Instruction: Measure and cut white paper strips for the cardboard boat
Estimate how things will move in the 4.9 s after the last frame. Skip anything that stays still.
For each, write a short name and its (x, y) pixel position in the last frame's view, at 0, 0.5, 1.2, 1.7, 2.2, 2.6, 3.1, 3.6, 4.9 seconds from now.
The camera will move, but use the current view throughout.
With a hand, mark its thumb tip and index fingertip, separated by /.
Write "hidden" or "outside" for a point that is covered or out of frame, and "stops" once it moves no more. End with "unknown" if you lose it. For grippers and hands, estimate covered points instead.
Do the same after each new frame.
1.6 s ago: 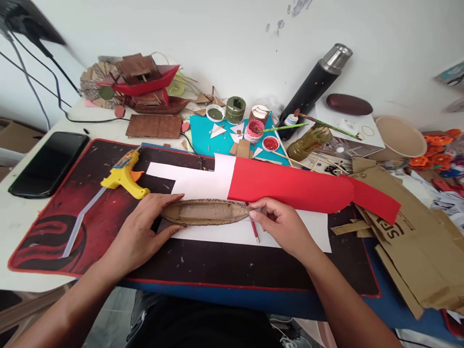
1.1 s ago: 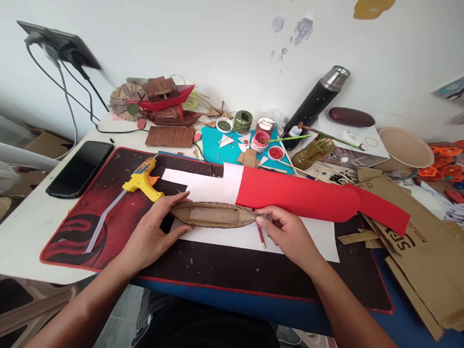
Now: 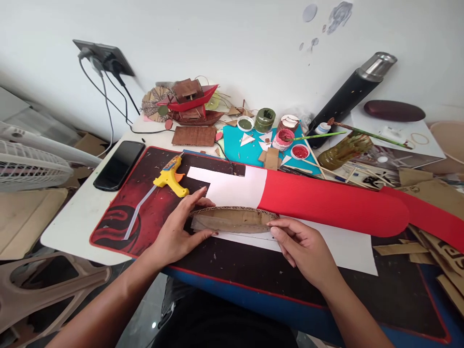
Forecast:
left hand: (214, 228)/(204, 187) (215, 229)/(205, 185) (216, 229)/(204, 185) (215, 229)/(204, 186) (215, 229)/(204, 187) (215, 228)/(205, 186) (214, 227)/(209, 188) (215, 229)/(210, 190) (214, 229)/(221, 222)

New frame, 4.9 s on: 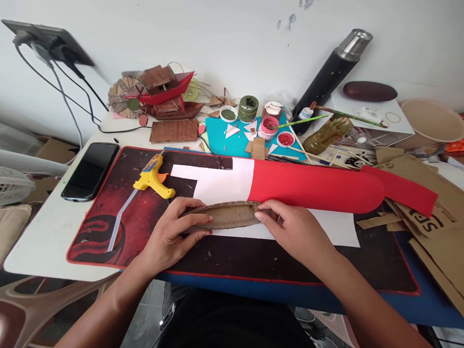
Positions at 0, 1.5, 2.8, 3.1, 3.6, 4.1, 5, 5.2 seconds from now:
left hand: (206, 228)/(212, 219) (207, 226)/(203, 205) stops
right hand: (258, 212)/(258, 214) (244, 222)/(239, 215) (243, 221)/(238, 217) (243, 221)/(237, 217) stops

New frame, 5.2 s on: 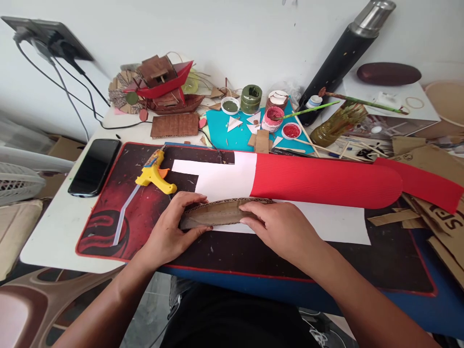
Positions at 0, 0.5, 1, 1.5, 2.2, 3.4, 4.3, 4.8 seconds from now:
cardboard boat hull: (223, 212) (223, 211) (229, 206) (228, 205) (214, 201) stops
clear plastic ruler: (220, 217) (221, 217) (227, 235) (255, 237) (282, 238) (285, 229) stops
left hand: (209, 221)/(205, 200) (207, 219)/(204, 198) (207, 216)/(205, 198) (201, 214)/(208, 211) (183, 216)/(195, 213) (177, 214)/(191, 210) (179, 210)/(194, 208) (175, 206)/(192, 205)
right hand: (246, 219)/(240, 209) (247, 219)/(245, 210) (260, 239)/(266, 240) (281, 249)/(286, 257) (295, 238)/(298, 253) (292, 224)/(296, 237) (292, 222)/(296, 236) (290, 222)/(292, 234)

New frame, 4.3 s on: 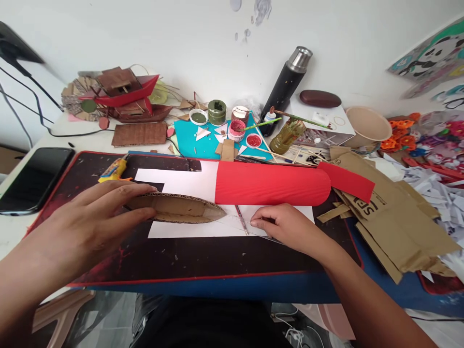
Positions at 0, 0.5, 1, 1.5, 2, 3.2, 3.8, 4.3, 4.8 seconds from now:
clear plastic ruler: (250, 227) (249, 227) (249, 227) (248, 228) (243, 236) (208, 223) (205, 231) (202, 228) (201, 225)
left hand: (136, 219)/(153, 215) (132, 215)/(153, 213) (134, 215)/(153, 213) (136, 212)/(148, 211) (151, 218)/(160, 202) (164, 226)/(177, 216) (171, 223)/(185, 215) (165, 223)/(179, 216) (166, 219)/(180, 213)
right hand: (253, 221)/(257, 233) (251, 221)/(254, 232) (251, 221)/(253, 232) (251, 224)/(254, 235) (247, 232)/(254, 243) (256, 218)/(246, 210) (237, 222)/(242, 211) (239, 219)/(241, 214) (249, 238)/(254, 242)

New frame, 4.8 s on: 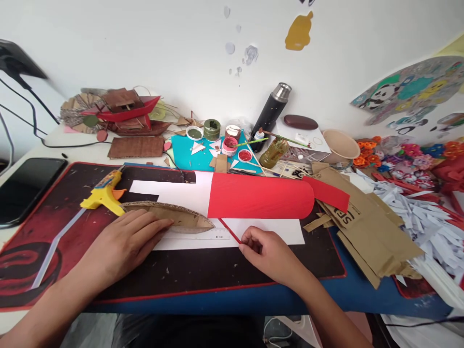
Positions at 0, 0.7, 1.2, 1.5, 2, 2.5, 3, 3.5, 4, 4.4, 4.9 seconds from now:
clear plastic ruler: (194, 236) (197, 231) (216, 265) (221, 276) (221, 279) (220, 276) (225, 278) (226, 264) (222, 254) (207, 250) (206, 261)
red pencil: (231, 232) (251, 233) (257, 237) (262, 247) (271, 249) (264, 266) (275, 240) (274, 224) (268, 220) (271, 222) (263, 221)
left hand: (161, 230)/(174, 224) (156, 228)/(166, 221) (184, 257)/(196, 251) (192, 264)/(200, 257) (195, 266)/(201, 260) (196, 266)/(202, 259) (196, 267)/(202, 258) (193, 263)/(201, 256) (190, 257)/(198, 249) (171, 250)/(191, 237) (166, 263)/(188, 246)
right hand: (241, 248)/(245, 252) (260, 234)/(257, 238) (278, 225)/(271, 235) (284, 221)/(276, 239) (277, 227)/(273, 250) (234, 261)/(245, 273) (255, 233)/(247, 239) (266, 212)/(259, 229) (261, 210)/(252, 225) (260, 211)/(252, 226) (257, 212)/(250, 226)

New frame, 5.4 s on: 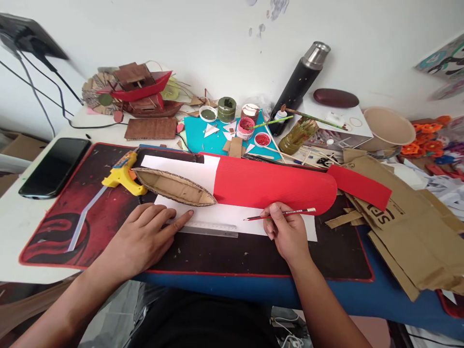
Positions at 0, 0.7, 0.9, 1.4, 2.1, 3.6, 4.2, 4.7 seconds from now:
clear plastic ruler: (202, 228) (197, 227) (195, 229) (192, 231) (191, 229) stops
red pencil: (280, 215) (280, 215) (281, 214) (281, 214) (283, 214) (280, 215) (279, 214) (268, 224)
left hand: (174, 228)/(194, 213) (195, 250)/(205, 233) (191, 250)/(202, 234) (186, 250)/(197, 234) (184, 251)/(194, 233) stops
right hand: (271, 203)/(262, 217) (270, 203)/(262, 217) (270, 203)/(262, 217) (269, 203)/(262, 216) (269, 204)/(264, 215) (267, 204)/(261, 217) (266, 204)/(259, 219) (253, 217)/(246, 229)

